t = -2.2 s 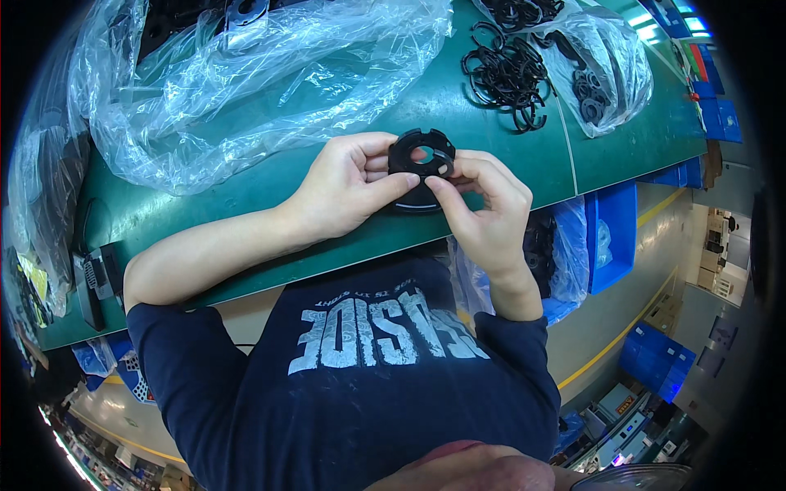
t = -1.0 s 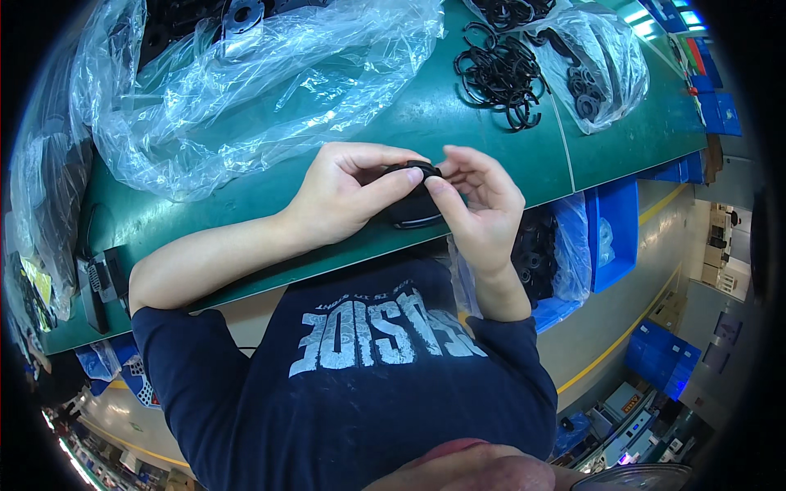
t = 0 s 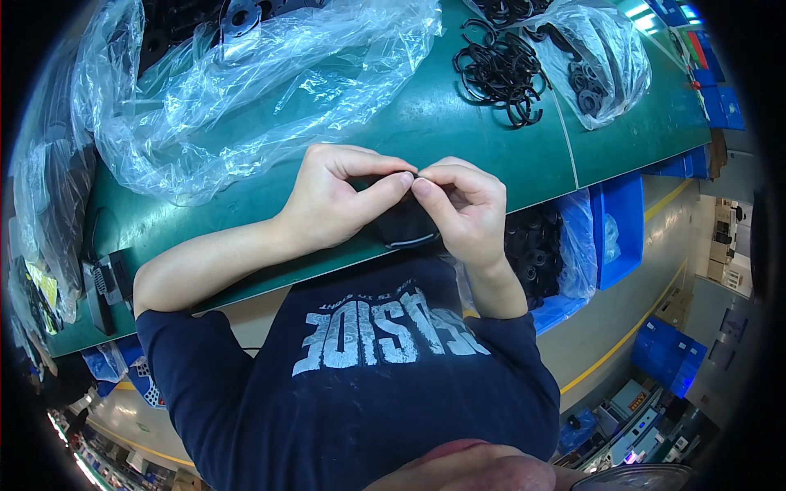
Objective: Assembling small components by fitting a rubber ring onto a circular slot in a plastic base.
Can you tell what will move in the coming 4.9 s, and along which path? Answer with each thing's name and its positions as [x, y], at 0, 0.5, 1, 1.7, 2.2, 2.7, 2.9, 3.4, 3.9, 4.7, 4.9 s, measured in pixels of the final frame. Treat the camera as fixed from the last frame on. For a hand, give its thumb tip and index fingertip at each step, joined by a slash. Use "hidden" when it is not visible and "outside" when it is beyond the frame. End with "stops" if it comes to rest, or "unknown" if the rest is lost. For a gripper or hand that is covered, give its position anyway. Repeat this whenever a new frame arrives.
black plastic base with round hole: [403, 218] [423, 192] [414, 202] [426, 206] [423, 218] [423, 231] [424, 228] [436, 200] [436, 202] [440, 197] [431, 209]
left hand: [403, 179]/[410, 171] [413, 181]/[425, 156] [413, 188]/[422, 158] [414, 191]/[430, 164] [409, 182]/[422, 175] [410, 195]/[418, 186] [412, 191]/[420, 187] [416, 189]/[427, 183] [417, 190]/[432, 177] [416, 189]/[432, 172] [415, 174]/[430, 173]
right hand: [417, 183]/[416, 180] [441, 164]/[443, 151] [434, 168]/[442, 154] [448, 178]/[454, 174] [434, 189]/[439, 175] [429, 196]/[425, 190] [432, 190]/[426, 187] [459, 163]/[446, 159] [446, 180]/[444, 149] [451, 172]/[454, 146] [445, 186]/[444, 158]

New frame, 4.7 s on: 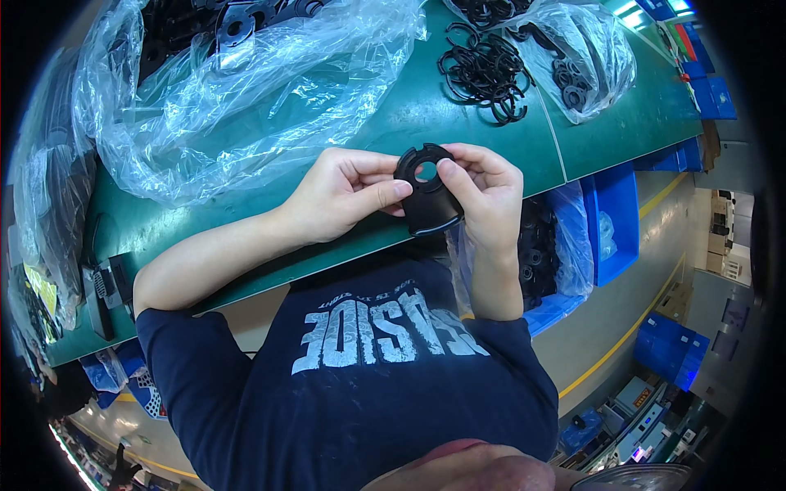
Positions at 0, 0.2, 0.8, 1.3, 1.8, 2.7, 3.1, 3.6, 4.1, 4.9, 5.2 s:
black plastic base with round hole: [429, 193] [421, 204] [434, 231] [516, 250] [508, 260] hidden hidden hidden hidden hidden hidden
black plastic base with round hole: hidden hidden hidden hidden hidden [235, 25] [240, 27] [202, 61] [309, 164] [348, 158] [342, 181]
black round washer insert: hidden hidden hidden hidden hidden hidden hidden hidden [512, 35] [535, 58] [494, 106]
left hand: [405, 185]/[420, 169] [404, 171]/[418, 171] [408, 224]/[419, 220] [392, 239]/[403, 224] [389, 230]/[403, 225] [246, 31]/[242, 3] [236, 37]/[222, 12] [203, 26]/[217, 12] [339, 138]/[353, 110] [368, 174]/[363, 115] [362, 163]/[372, 120]
right hand: [439, 168]/[440, 143] [433, 182]/[431, 155] [454, 228]/[452, 201] [524, 249]/[524, 249] [503, 259]/[515, 257] [469, 241]/[462, 229] [469, 254]/[461, 231] [526, 169]/[522, 156] [513, 38]/[516, 33] [542, 68]/[539, 61] [492, 119]/[493, 101]

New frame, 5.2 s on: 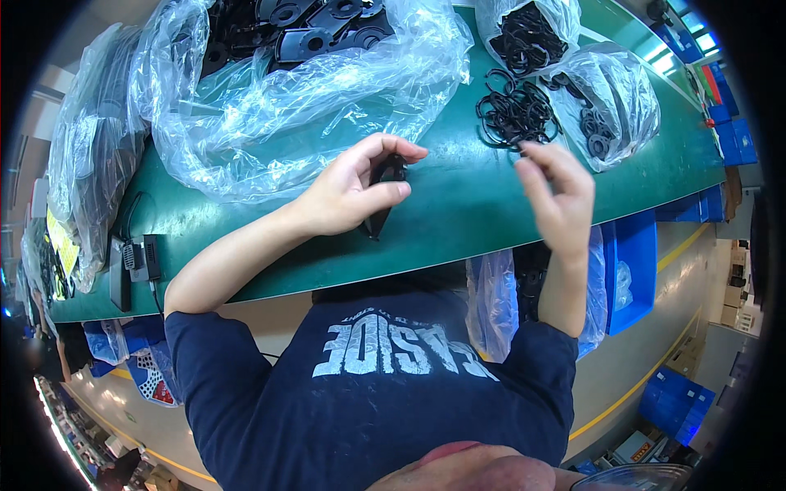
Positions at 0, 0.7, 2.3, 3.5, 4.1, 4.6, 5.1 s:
black plastic base with round hole: [382, 204] [386, 205] [425, 222] [421, 232] stops
black round washer insert: [522, 151] [406, 182] [427, 200] [425, 217] stops
black C-shaped ring: hidden hidden hidden [546, 143] [541, 159] [544, 154] [553, 153]
left hand: [402, 190]/[414, 153] [395, 156]/[416, 147] [412, 203]/[427, 198] [415, 215]/[427, 210] stops
right hand: [519, 163]/[521, 147] [409, 206]/[408, 185] [443, 204]/[440, 184] [553, 154]/[555, 152] [556, 157]/[557, 142] [555, 155]/[559, 143] [563, 153]/[567, 141]

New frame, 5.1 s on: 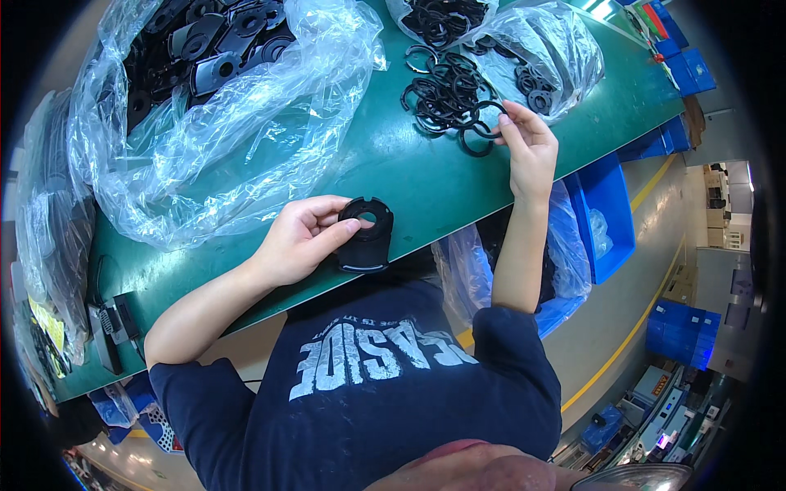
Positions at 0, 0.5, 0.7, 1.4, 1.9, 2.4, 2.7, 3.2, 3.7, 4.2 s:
black plastic base with round hole: [365, 237] [362, 224] [357, 214] [362, 219] [366, 216] [365, 221] [364, 224] [373, 237] [372, 247] [368, 223]
black round washer insert: [366, 220] [358, 203] [351, 192] [356, 197] [364, 197] [362, 201] [362, 203] [364, 203] stops
black C-shaped ring: [490, 119] [424, 176] [407, 197] [410, 197] [373, 202] [359, 200] [358, 203] [367, 209] [372, 222] [369, 202]
left hand: [354, 224]/[367, 213] [344, 205]/[358, 196] [338, 195]/[353, 186] [343, 200]/[357, 192] [342, 201]/[366, 188] [350, 206]/[368, 191] [351, 208]/[367, 196] [358, 219]/[371, 211] [356, 222]/[368, 220] [357, 221]/[367, 196]
right hand: [501, 117]/[503, 103] [443, 164]/[445, 155] [429, 185]/[436, 175] [410, 213]/[413, 168] [376, 221]/[382, 173] [367, 220]/[365, 181] [367, 224]/[365, 185] [372, 201]/[366, 189] [365, 209]/[362, 203] [383, 221]/[380, 174]

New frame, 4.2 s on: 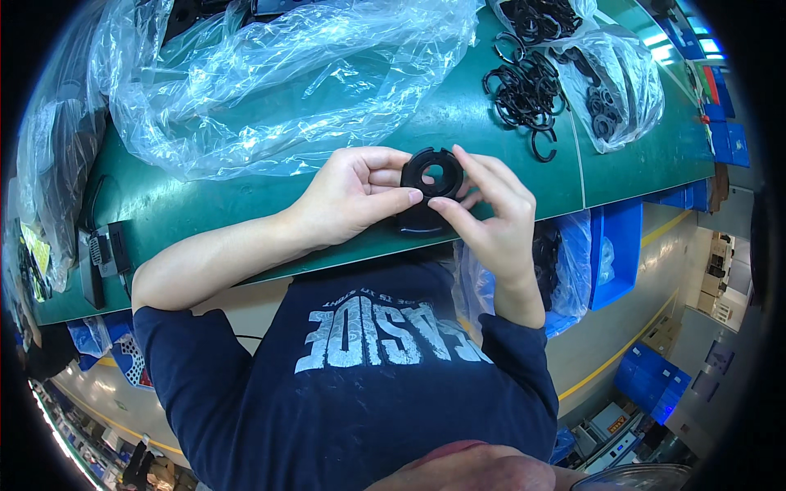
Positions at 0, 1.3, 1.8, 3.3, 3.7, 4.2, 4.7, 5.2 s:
black plastic base with round hole: [426, 196] [417, 193] [427, 203] [434, 207] [433, 198] [436, 207] [445, 250] [513, 277]
black round washer insert: [432, 174] [422, 176] [428, 184] [439, 188] [434, 176] [440, 186] [443, 237] hidden
black C-shaped ring: [432, 174] [422, 176] [428, 184] [439, 188] [434, 176] [440, 186] [443, 237] hidden
left hand: [417, 192]/[429, 168] [416, 200]/[421, 175] [416, 208]/[433, 158] [419, 198]/[432, 189] [417, 189]/[431, 182] [421, 194]/[436, 178] [419, 233]/[431, 227] [407, 233]/[426, 223]
right hand: [440, 198]/[454, 149] [430, 196]/[449, 167] [450, 189]/[457, 175] [436, 201]/[443, 161] [438, 185]/[448, 158] [442, 202]/[443, 166] [460, 249]/[457, 218] [517, 272]/[518, 269]

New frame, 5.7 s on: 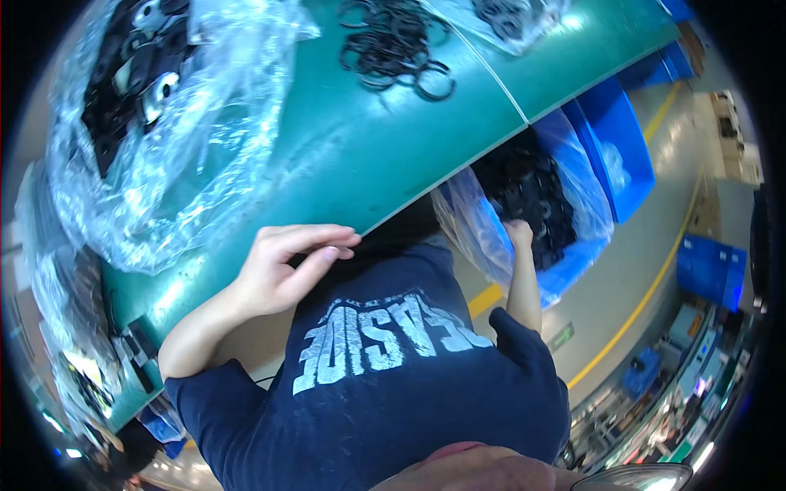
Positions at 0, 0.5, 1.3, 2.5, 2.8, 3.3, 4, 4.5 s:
black plastic base with round hole: hidden hidden [130, 101] [316, 213] [324, 213] [335, 226] [336, 224] [331, 217]
black C-shaped ring: [434, 81] [434, 81] [434, 81] [434, 81] [434, 81] [434, 81] [417, 118] [374, 155]
black round washer insert: hidden hidden hidden [312, 184] [317, 188] [327, 205] [328, 203] [321, 197]
left hand: [332, 251]/[349, 235] [193, 127]/[200, 93] [123, 113]/[115, 103] [293, 195]/[315, 173] [304, 202]/[319, 179] [311, 209]/[330, 190] [312, 203]/[331, 191] [302, 196]/[324, 184]
right hand: [502, 224]/[509, 225] [504, 185]/[504, 186] [497, 88]/[497, 77] [344, 207]/[322, 187] [344, 201]/[327, 182] [391, 125]/[393, 111] [437, 121]/[453, 84] [389, 166]/[374, 115]

